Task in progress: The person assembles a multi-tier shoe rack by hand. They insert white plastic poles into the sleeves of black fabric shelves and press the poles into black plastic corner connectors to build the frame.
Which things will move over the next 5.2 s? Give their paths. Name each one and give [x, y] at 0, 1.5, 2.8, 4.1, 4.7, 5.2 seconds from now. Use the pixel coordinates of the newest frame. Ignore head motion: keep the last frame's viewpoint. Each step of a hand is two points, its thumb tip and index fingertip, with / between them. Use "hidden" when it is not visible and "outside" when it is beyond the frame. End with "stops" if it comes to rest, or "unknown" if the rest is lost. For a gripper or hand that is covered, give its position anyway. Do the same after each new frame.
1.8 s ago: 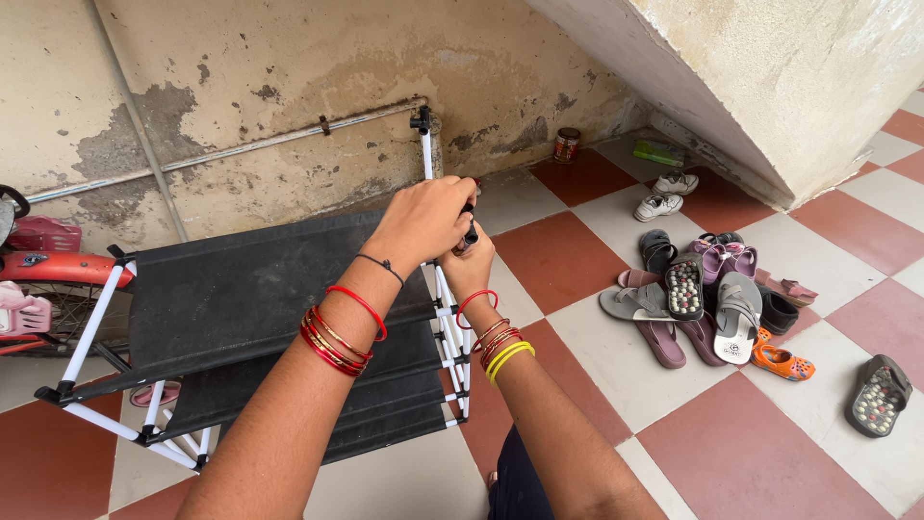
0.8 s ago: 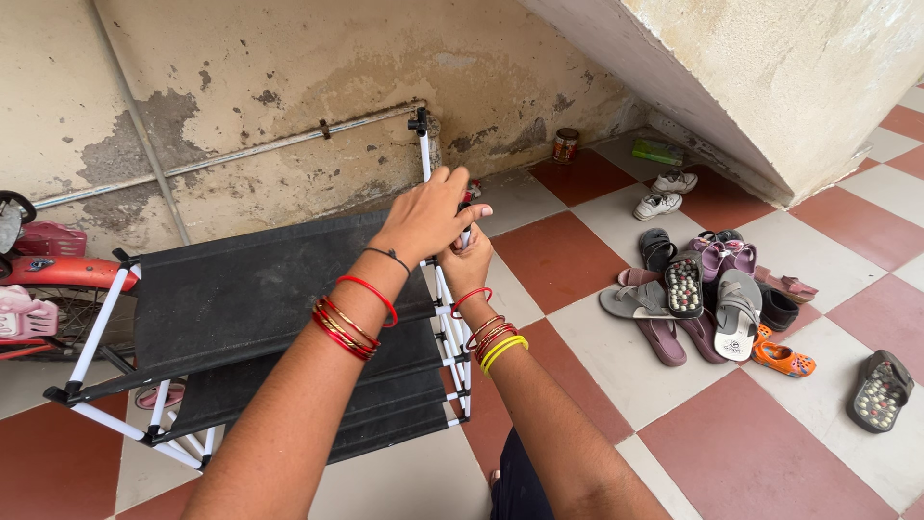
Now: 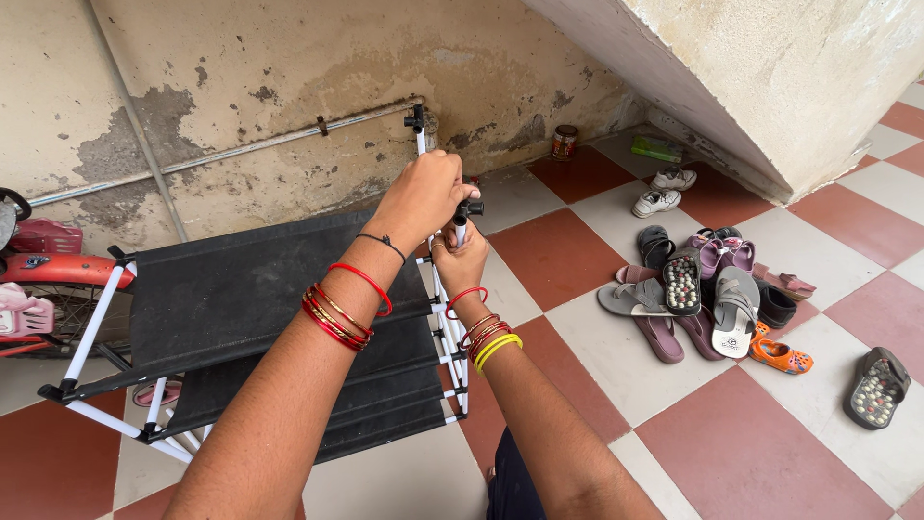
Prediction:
black plastic corner connector: [468, 209] [293, 327] [274, 496] outside outside outside
shoe rack with black fabric shelves and white poles: [277, 318] [286, 346] stops
left hand: [467, 189]/[450, 192] [274, 316]/[291, 314] [277, 507]/[273, 493] outside outside [293, 486]/[290, 476]
right hand: [439, 236]/[452, 242] [331, 348]/[328, 326] [316, 496]/[304, 481] outside outside/[307, 519] [303, 479]/[290, 464]

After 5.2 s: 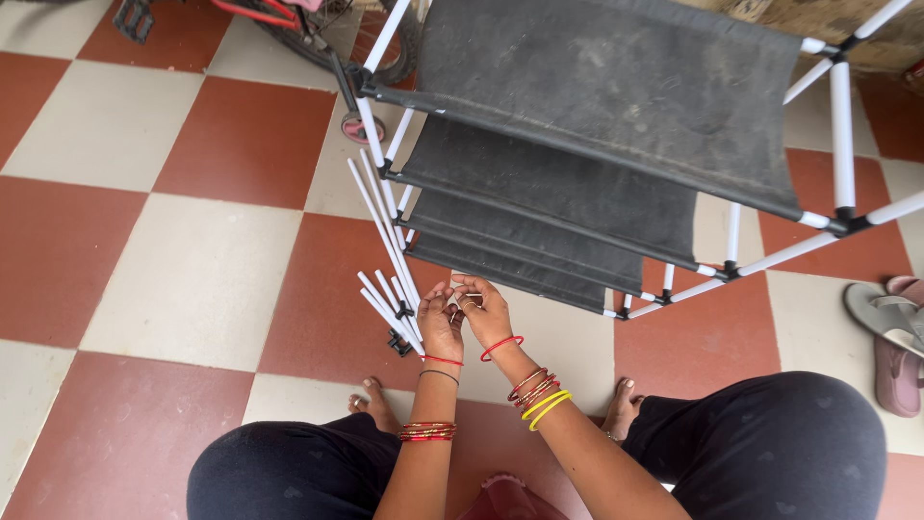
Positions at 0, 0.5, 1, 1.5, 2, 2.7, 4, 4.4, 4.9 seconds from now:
shoe rack with black fabric shelves and white poles: [585, 137] [585, 137] [585, 137] [585, 137] [585, 137] [579, 166] [593, 153] stops
left hand: [442, 296]/[442, 285] [510, 260]/[515, 249] [619, 242]/[622, 222] [726, 248]/[746, 228] [754, 219]/[783, 207] [774, 218]/[786, 202] [777, 234]/[777, 217] [776, 235]/[775, 221] [774, 235]/[772, 223]
right hand: [462, 299]/[455, 279] [527, 270]/[522, 245] [641, 248]/[638, 220] [820, 253]/[863, 227] [834, 265]/[853, 215] [910, 164]/[903, 138] outside outside outside

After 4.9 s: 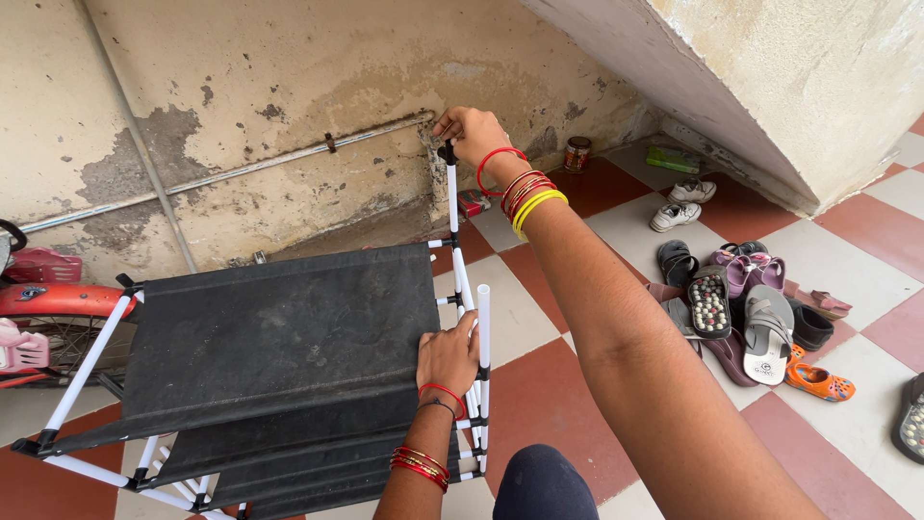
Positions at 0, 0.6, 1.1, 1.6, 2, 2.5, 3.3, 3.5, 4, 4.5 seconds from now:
black plastic corner connector: [448, 152] [445, 156] [444, 156] [451, 154] [443, 154] [442, 153] [442, 155] [446, 153] [447, 118] [410, 141]
left hand: [477, 330]/[476, 318] [478, 329]/[476, 316] [475, 330]/[476, 318] [476, 330]/[476, 318] [475, 331]/[474, 319] [475, 330]/[475, 316] [474, 333]/[473, 317] [474, 332]/[474, 317] [473, 332]/[473, 318] [470, 330]/[458, 303]
right hand: [459, 142]/[441, 132] [442, 151]/[455, 144] [437, 146]/[443, 136] [444, 148]/[448, 141] [437, 149]/[454, 144] [438, 153]/[455, 142] [437, 152]/[455, 143] [439, 149]/[453, 136] [451, 116]/[442, 104] [407, 129]/[411, 119]

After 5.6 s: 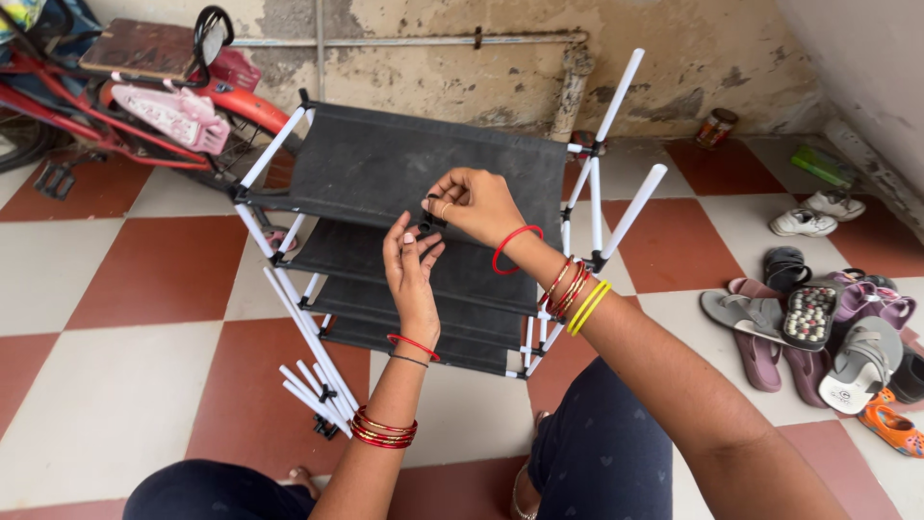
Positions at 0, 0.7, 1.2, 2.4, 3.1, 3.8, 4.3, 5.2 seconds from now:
black plastic corner connector: [430, 221] [382, 316] [390, 348] [332, 400] stops
left hand: [406, 236]/[408, 213] [369, 314]/[385, 300] [382, 342]/[392, 341] [319, 400]/[326, 397] [322, 399]/[324, 399] [352, 318]/[357, 310] [403, 275]/[410, 261] [579, 283]/[583, 256]
right hand: [429, 204]/[439, 198] [393, 321]/[382, 306] [399, 361]/[385, 341] [387, 412]/[382, 407] [384, 410]/[379, 406] [394, 296]/[389, 302] [426, 274]/[423, 260] [578, 247]/[583, 238]

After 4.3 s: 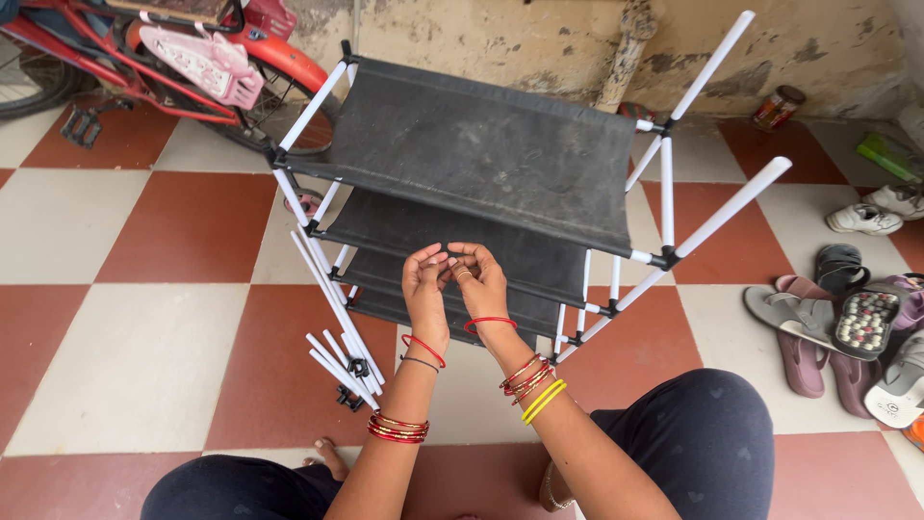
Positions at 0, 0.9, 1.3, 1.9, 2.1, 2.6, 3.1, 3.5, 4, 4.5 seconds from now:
shoe rack with black fabric shelves and white poles: [476, 195] [476, 195] [464, 221] [449, 217] [447, 213] [448, 219] [459, 219] [460, 219] [462, 223] [468, 222]
left hand: [430, 262]/[438, 248] [624, 286]/[632, 256] [622, 284]/[639, 265] [630, 284]/[640, 250] [628, 284]/[636, 244] [614, 293]/[618, 272] [612, 298]/[620, 265] [608, 296]/[619, 255] [616, 300]/[623, 267] [594, 297]/[620, 249]
right hand: [455, 263]/[452, 247] [633, 250]/[640, 240] [663, 243]/[693, 233] [610, 222]/[654, 223] [616, 218]/[651, 225] [627, 220]/[645, 236] [639, 244]/[665, 241] [629, 213]/[646, 234] [654, 187]/[648, 227] [651, 205]/[664, 235]

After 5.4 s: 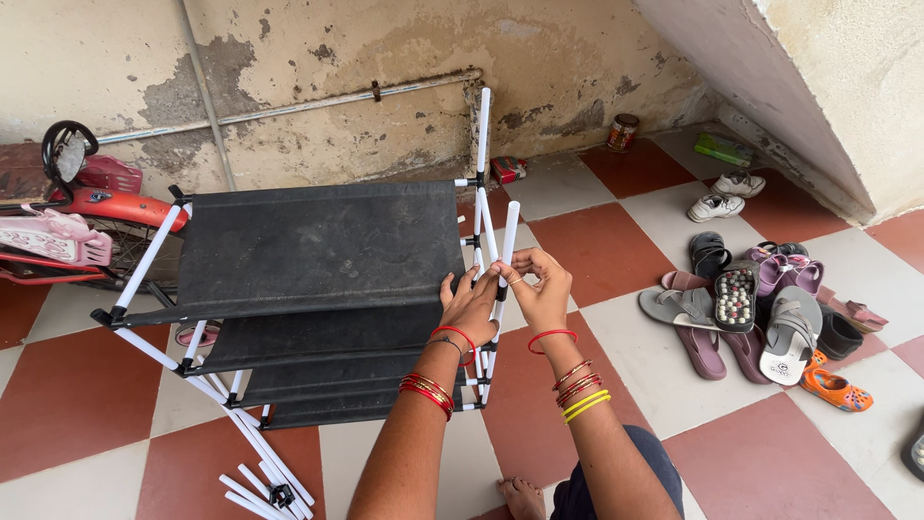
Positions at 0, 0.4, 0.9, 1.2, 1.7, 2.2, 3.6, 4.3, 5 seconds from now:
left hand: [492, 324]/[495, 270] [508, 317]/[509, 279] [490, 332]/[498, 283] [491, 329]/[497, 276] [498, 333]/[501, 276] [491, 329]/[501, 279] [504, 324]/[499, 276] [507, 313]/[507, 273] [484, 327]/[497, 274]
right hand: [498, 264]/[509, 263] [468, 250]/[494, 252] [489, 236]/[520, 257] [476, 238]/[494, 261] [486, 224]/[501, 257] [485, 262]/[494, 258] [462, 241]/[495, 262] [468, 253]/[492, 251] [489, 267]/[499, 257]

